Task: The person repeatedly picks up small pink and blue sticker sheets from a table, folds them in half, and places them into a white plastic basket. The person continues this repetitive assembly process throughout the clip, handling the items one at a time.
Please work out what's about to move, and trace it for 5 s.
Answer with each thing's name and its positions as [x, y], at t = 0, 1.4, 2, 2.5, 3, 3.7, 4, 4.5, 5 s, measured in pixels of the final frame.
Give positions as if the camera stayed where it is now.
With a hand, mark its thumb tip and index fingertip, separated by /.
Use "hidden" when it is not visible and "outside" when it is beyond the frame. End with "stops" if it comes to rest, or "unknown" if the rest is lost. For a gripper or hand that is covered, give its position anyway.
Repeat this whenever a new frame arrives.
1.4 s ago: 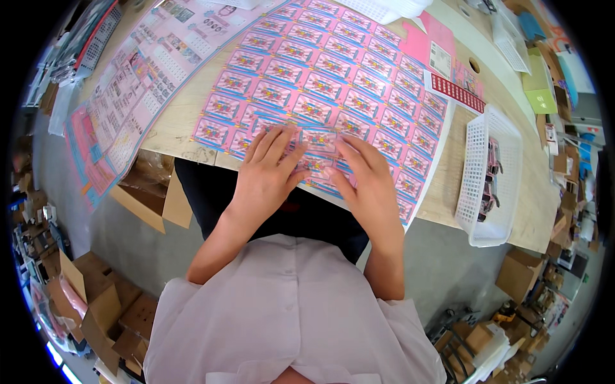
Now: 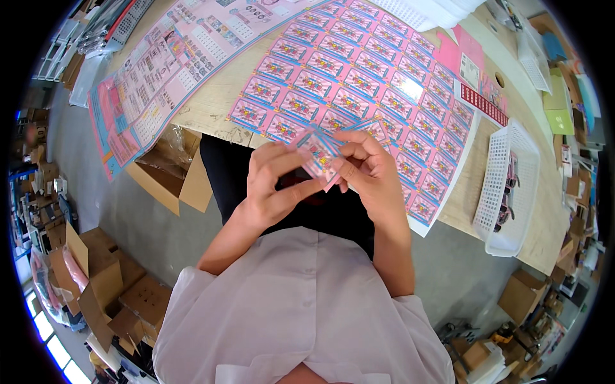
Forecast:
small pink and blue card: [319, 155] [316, 145] [309, 147] [337, 171] [507, 151] hidden hidden hidden hidden
small pink and blue card: [370, 132] [370, 132] [370, 132] [370, 132] [370, 132] [370, 132] [370, 132] [366, 134] [397, 109]
left hand: [318, 186]/[316, 176] [295, 151]/[299, 152] [276, 145]/[284, 144] [303, 165]/[309, 162] [330, 165]/[335, 159] [351, 170]/[356, 141] [365, 169]/[365, 127] [361, 168]/[355, 122] [356, 152]/[346, 115]
right hand: [335, 160]/[331, 140] [332, 151]/[338, 148] [343, 150]/[345, 144] [373, 179]/[382, 167] [516, 156]/[517, 153] [517, 146]/[530, 142] [455, 150]/[468, 138] [365, 141]/[383, 125] [403, 119]/[415, 104]

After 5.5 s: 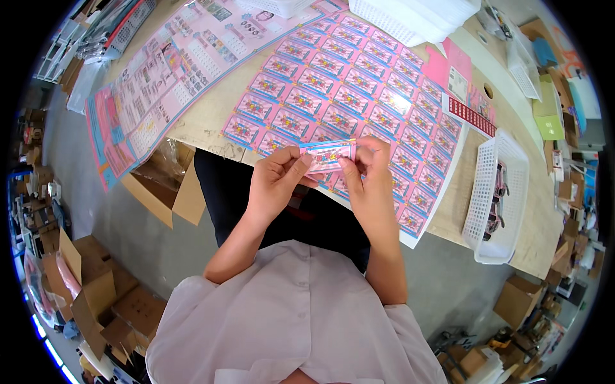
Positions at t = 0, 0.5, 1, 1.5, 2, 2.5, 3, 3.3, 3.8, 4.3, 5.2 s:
small pink and blue card: [328, 156] [320, 156] [325, 161] [311, 156] [311, 161] [309, 163] [308, 164] [307, 164] [304, 166] [301, 166] [322, 175]
left hand: [306, 157]/[314, 156] [308, 166]/[312, 165] [308, 168]/[307, 169] [301, 164]/[293, 173] [303, 164]/[294, 170] [310, 165]/[302, 147] [319, 169]/[304, 138] [319, 169]/[300, 137] [316, 170]/[300, 140] [313, 170]/[296, 141] [320, 174]/[313, 150]
right hand: [346, 158]/[362, 139] [319, 168]/[331, 151] [331, 169]/[340, 167] [321, 171]/[330, 163] [337, 173]/[338, 166] [340, 171]/[339, 165] [349, 171]/[346, 157] [355, 173]/[349, 155] [349, 174]/[350, 155] [345, 179]/[351, 155] [346, 188]/[357, 162]

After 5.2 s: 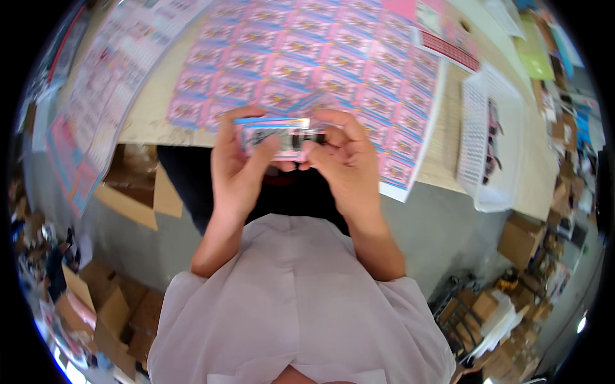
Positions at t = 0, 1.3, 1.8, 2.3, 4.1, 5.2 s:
small pink and blue card: [274, 138] [488, 101] hidden hidden hidden hidden
small pink and blue card: [315, 103] [315, 103] [316, 116] [312, 116] [268, 123] [309, 152]
left hand: [273, 138]/[261, 112] [308, 139]/[302, 99] [302, 130]/[313, 97] [297, 130]/[304, 96] [243, 131]/[241, 111] [290, 147]/[290, 135]
right hand: [307, 147]/[315, 114] [485, 99]/[498, 95] [419, 124]/[426, 104] [321, 130]/[331, 104] [313, 123]/[312, 122] [506, 102]/[505, 95]

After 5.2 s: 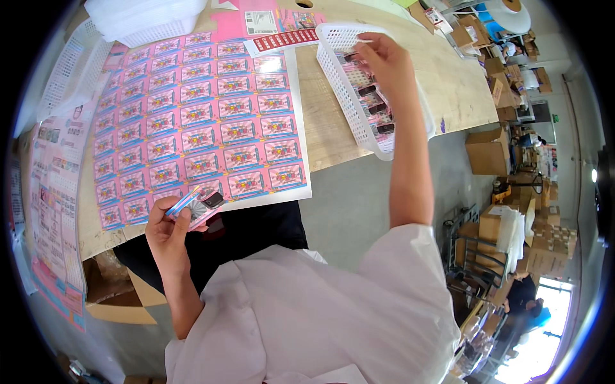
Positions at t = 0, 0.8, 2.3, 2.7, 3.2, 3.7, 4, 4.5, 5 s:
small pink and blue card: [195, 204] [187, 219] [204, 197] [208, 210] [210, 206] [207, 199] [209, 196] [218, 195] [234, 189]
bunch of pink cards with black tabs: [356, 61] [353, 60] [207, 171] [201, 172] [196, 145] [201, 172] [199, 181] [209, 192] [228, 187]
left hand: [183, 208]/[180, 198] [178, 221]/[176, 215] [186, 193]/[191, 176] [193, 200]/[200, 192] [190, 201]/[186, 179] [197, 203]/[187, 180] [197, 199]/[184, 171] [205, 196]/[200, 175] [224, 197]/[218, 171]
right hand: [356, 46]/[355, 39] [352, 72]/[347, 56] [225, 183]/[212, 162] [217, 180]/[211, 164] [206, 150]/[208, 141] [218, 173]/[211, 152] [217, 186]/[196, 159] [234, 195]/[203, 174] [257, 190]/[227, 168]

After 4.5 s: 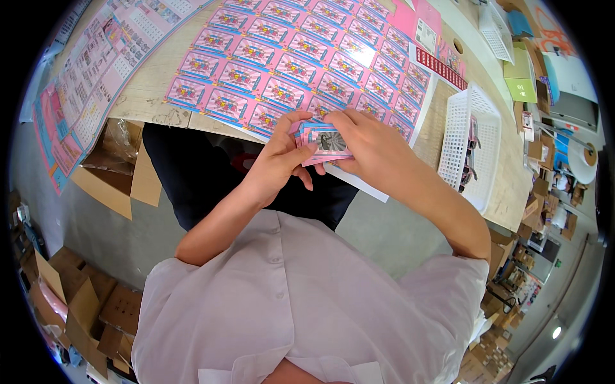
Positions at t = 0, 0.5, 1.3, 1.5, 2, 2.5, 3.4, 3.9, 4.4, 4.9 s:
small pink and blue card: [325, 148] [342, 153] hidden hidden hidden hidden hidden hidden hidden hidden
bunch of pink cards with black tabs: [325, 141] [340, 149] [465, 117] [465, 116] [472, 119] stops
large pink sheet of printed cards: [300, 60] [300, 60] [300, 60] [300, 60] [300, 60] [300, 60] [304, 62] [305, 61] [310, 64] [311, 65]
small pink and blue card: hidden hidden hidden hidden hidden hidden [191, 110] [195, 113] [196, 120] [194, 122]
left hand: [316, 141]/[313, 117] [332, 154]/[336, 127] [287, 164]/[291, 134] [285, 166]/[289, 135] [263, 147]/[270, 136] [217, 116]/[191, 85] [182, 127]/[169, 107] [175, 104]/[161, 88] [176, 106]/[173, 95] [187, 107]/[189, 93]
right hand: [340, 158]/[331, 121] [360, 168]/[352, 132] [460, 128]/[463, 106] [458, 127]/[461, 104] [481, 126]/[489, 108] [353, 141]/[371, 116] [325, 158]/[337, 115] [217, 143]/[220, 83] [222, 144]/[215, 82] [220, 143]/[221, 76]

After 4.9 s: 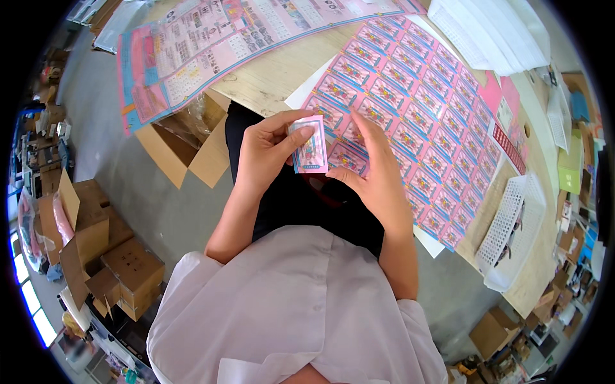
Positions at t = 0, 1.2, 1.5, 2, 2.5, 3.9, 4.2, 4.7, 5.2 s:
bunch of pink cards with black tabs: [522, 209] [522, 209] [522, 209] [522, 209] [522, 209] [514, 197] [528, 202] [515, 197] [514, 199]
small pink and blue card: [309, 145] [378, 141] [361, 146] [355, 144] [342, 152] [373, 190] [375, 189] [381, 193] [373, 186]
left hand: [309, 130]/[311, 115] [360, 154]/[359, 145] [355, 155]/[352, 145] [335, 141]/[342, 139] [340, 154]/[335, 134] [375, 188]/[375, 162] [376, 187]/[378, 153] [381, 189]/[383, 152] [373, 184]/[375, 150]
right hand: [329, 174]/[350, 115] [372, 155]/[385, 149] [368, 155]/[377, 149] [388, 154]/[391, 155] [362, 170]/[370, 156] [509, 206]/[515, 192] [520, 212]/[527, 200] [508, 205]/[517, 193] [507, 207]/[516, 193]

